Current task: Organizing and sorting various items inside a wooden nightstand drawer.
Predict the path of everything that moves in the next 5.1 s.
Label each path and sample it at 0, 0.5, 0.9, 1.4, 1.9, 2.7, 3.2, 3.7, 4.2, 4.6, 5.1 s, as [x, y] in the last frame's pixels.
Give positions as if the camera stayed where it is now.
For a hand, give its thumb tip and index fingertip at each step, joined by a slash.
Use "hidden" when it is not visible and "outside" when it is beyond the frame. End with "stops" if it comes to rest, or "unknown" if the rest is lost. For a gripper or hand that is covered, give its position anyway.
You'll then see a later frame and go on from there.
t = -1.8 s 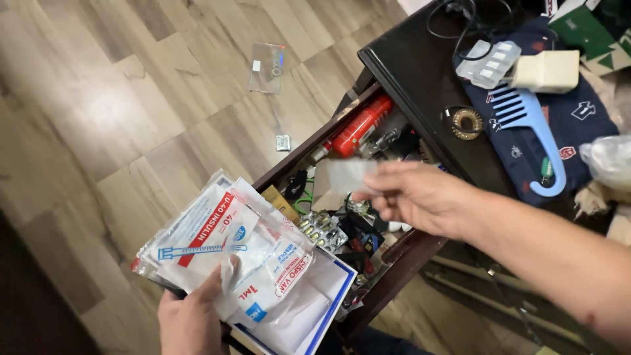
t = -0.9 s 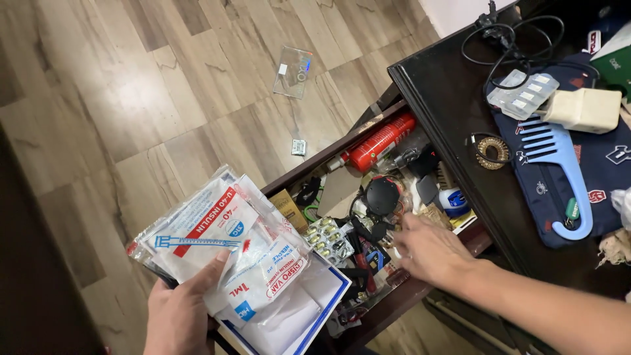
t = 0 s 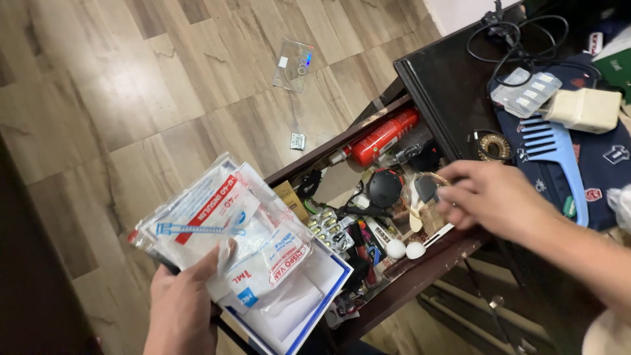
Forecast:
blue-and-white box with insulin syringe packets: [242, 252] [239, 255] [234, 255] [236, 260] [239, 254] [223, 259] [224, 262] [222, 262] [230, 267] [224, 261] [235, 267]
thin gold bangle: [427, 192] [358, 242] hidden hidden hidden hidden hidden hidden hidden hidden hidden
white measuring scoop: [393, 246] [393, 246] [393, 246] [393, 246] [393, 246] [393, 246] [393, 246] [393, 246] [390, 260] [393, 243] [408, 261]
small black stick: hidden hidden hidden hidden hidden [406, 256] [358, 309] hidden hidden hidden hidden
left hand: [221, 246]/[212, 234] [222, 249]/[212, 236] [216, 249]/[206, 239] [218, 254]/[205, 244] [221, 246]/[215, 234] [207, 250]/[200, 240] [209, 255]/[194, 245] [203, 253]/[194, 239] [211, 258]/[203, 243] [209, 253]/[199, 239] [222, 260]/[206, 251]
right hand: [435, 195]/[431, 191] [371, 229]/[369, 236] [384, 225]/[379, 217] [407, 230]/[395, 225] [395, 244]/[405, 240] [417, 244]/[408, 239] [367, 299]/[365, 296] [446, 246]/[434, 242] [392, 270]/[399, 248] [403, 250]/[410, 237] [447, 249]/[427, 237]

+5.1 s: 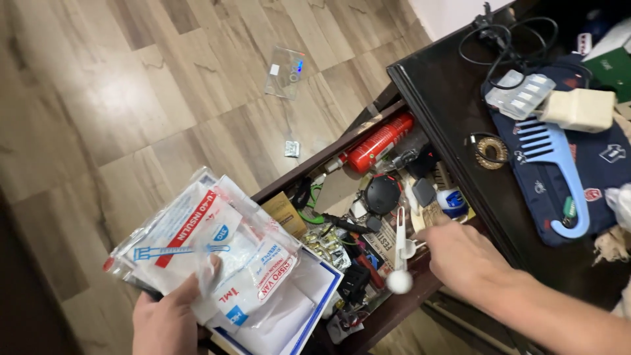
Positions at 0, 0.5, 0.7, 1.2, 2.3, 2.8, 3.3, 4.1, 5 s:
blue-and-white box with insulin syringe packets: [225, 268] [216, 250] [220, 260] [217, 259] [221, 250] [234, 254] [236, 240] [230, 259] [215, 251]
round black and red case: [383, 194] [383, 194] [383, 194] [368, 197] [353, 198] [329, 197] stops
dark grey clipper comb attachment: [423, 192] [423, 192] [423, 192] hidden hidden [420, 169] [326, 181] stops
white measuring scoop: [400, 264] [395, 260] [398, 234] [383, 284] stops
white measuring scoop: [408, 248] [396, 247] [379, 245] stops
cream plastic spoon: [415, 209] [415, 209] [415, 209] [415, 209] [415, 209] [415, 209] [415, 209] [379, 220] [415, 191]
left hand: [211, 261]/[196, 252] [197, 237]/[193, 224] [198, 244]/[194, 235] [195, 239]/[192, 233] [204, 240]/[197, 227] [213, 243]/[202, 231] [217, 232]/[207, 221] [207, 252]/[199, 240] [191, 239]/[187, 230]
right hand: [440, 254]/[420, 242] [420, 247]/[423, 249] [437, 251]/[439, 253] [402, 220]/[388, 208] [354, 213]/[360, 195] [424, 208]/[410, 187] [367, 184]/[374, 172] [405, 212]/[383, 203] [419, 240]/[398, 228]

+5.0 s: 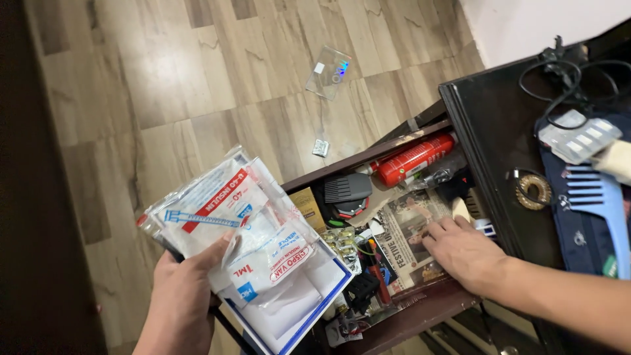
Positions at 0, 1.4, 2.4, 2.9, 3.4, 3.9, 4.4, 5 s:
blue-and-white box with insulin syringe packets: [246, 249] [256, 258] [266, 255] [273, 267] [270, 270] [277, 273] [279, 278] [278, 279]
cream plastic spoon: [459, 209] [429, 275] stops
olive-brown trimmer guard: hidden hidden [396, 210] [384, 225] [422, 212] [523, 141] [477, 229] [449, 223]
left hand: [226, 235]/[220, 225] [236, 237]/[230, 228] [251, 239]/[239, 229] [257, 257]/[243, 246] [256, 255]/[244, 241] [263, 261]/[249, 246] [265, 263]/[253, 248] [266, 266]/[254, 250]
right hand: [449, 258]/[426, 242] [468, 235]/[482, 211] [429, 217]/[416, 210] [379, 241]/[395, 211] [441, 202]/[414, 200] [539, 176]/[481, 169] [503, 230]/[491, 182] [476, 215]/[446, 247]

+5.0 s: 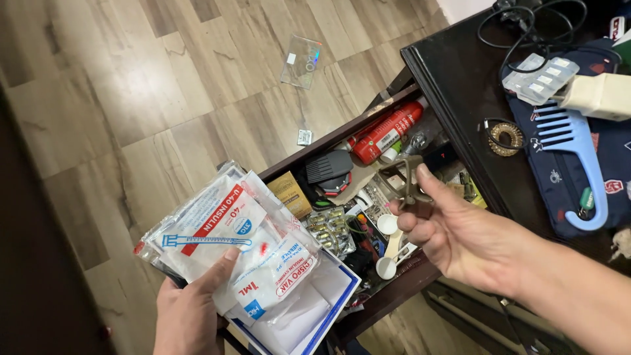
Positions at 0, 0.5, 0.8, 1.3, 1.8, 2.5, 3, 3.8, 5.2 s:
blue-and-white box with insulin syringe packets: [248, 261] [249, 263] [247, 261] [231, 269] [226, 274] [211, 274] [206, 283] [205, 270] [428, 181]
cream plastic spoon: [394, 244] [394, 244] [394, 244] [394, 244] [392, 218] [401, 250] [424, 240] stops
olive-brown trimmer guard: [408, 185] [410, 194] [366, 251] [359, 252] stops
small black rectangular box: [441, 158] [441, 158] [441, 158] [441, 158] [441, 158] [441, 158] [441, 158] [402, 180] hidden
left hand: [233, 249]/[223, 238] [230, 252]/[216, 243] [230, 255]/[215, 241] [214, 260]/[208, 246] [208, 260]/[201, 250] [191, 261]/[187, 250] [187, 268]/[181, 259] [186, 257]/[179, 244] [304, 171]/[300, 153]
right hand: [424, 171]/[402, 207] [437, 168]/[423, 215] [365, 234]/[386, 260] [423, 231]/[415, 225] [397, 266]/[387, 256] [400, 240]/[390, 236] [425, 213]/[415, 199] [379, 187]/[400, 153] [437, 192]/[427, 168]

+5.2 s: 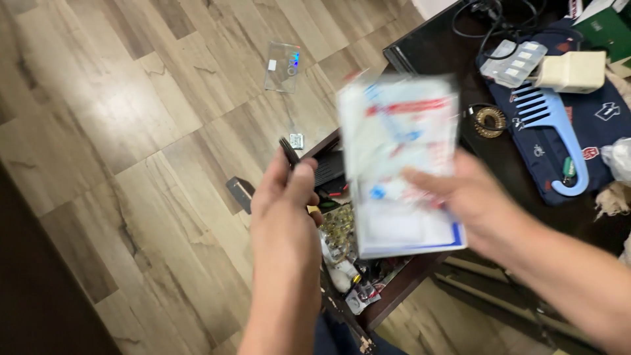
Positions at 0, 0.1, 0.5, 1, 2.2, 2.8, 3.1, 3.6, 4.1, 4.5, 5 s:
blue-and-white box with insulin syringe packets: [404, 165] [470, 132] [432, 198] [353, 222] [119, 73] [192, 15] [203, 11] [204, 6] [196, 8] [124, 20] outside
clear plastic lid with holographic lettering: [283, 67] [283, 67] [283, 67] [283, 67] [283, 67] [283, 67] [303, 37] [298, 28] [287, 20] outside outside
long flat black comb: [291, 155] [314, 182] hidden hidden hidden hidden hidden hidden hidden hidden hidden
left hand: [293, 168]/[288, 153] [318, 187]/[305, 167] [422, 193]/[390, 155] [349, 230]/[323, 188] [103, 74]/[94, 52] [185, 11]/[178, 2] [197, 7]/[195, 1] [200, 3]/outside [190, 8]/[188, 4] [124, 17]/[115, 16] outside
right hand: [411, 173]/[403, 154] [465, 150]/[452, 133] [453, 205]/[424, 180] [545, 113]/[543, 86] [245, 89]/[253, 80] [277, 57]/[299, 54] [286, 36]/[317, 42] [283, 49]/[294, 54] [274, 35]/[280, 36] outside outside

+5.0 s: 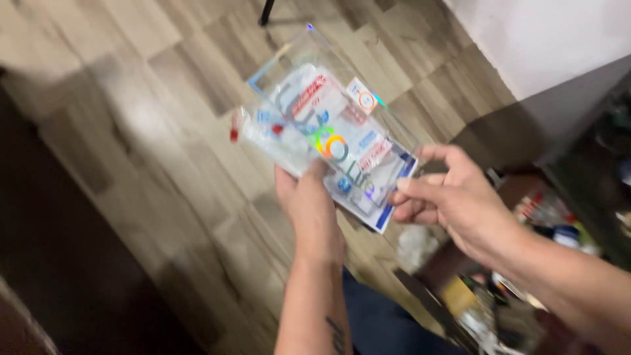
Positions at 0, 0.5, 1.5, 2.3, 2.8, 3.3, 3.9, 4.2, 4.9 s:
blue-and-white box with insulin syringe packets: [323, 146] [458, 272] hidden outside hidden outside hidden hidden hidden
clear plastic lid with holographic lettering: [332, 126] [539, 275] hidden outside hidden outside outside hidden hidden
left hand: [320, 162]/[299, 136] [456, 291]/[404, 208] unknown
right hand: [405, 182]/[418, 157] outside/[568, 162] unknown

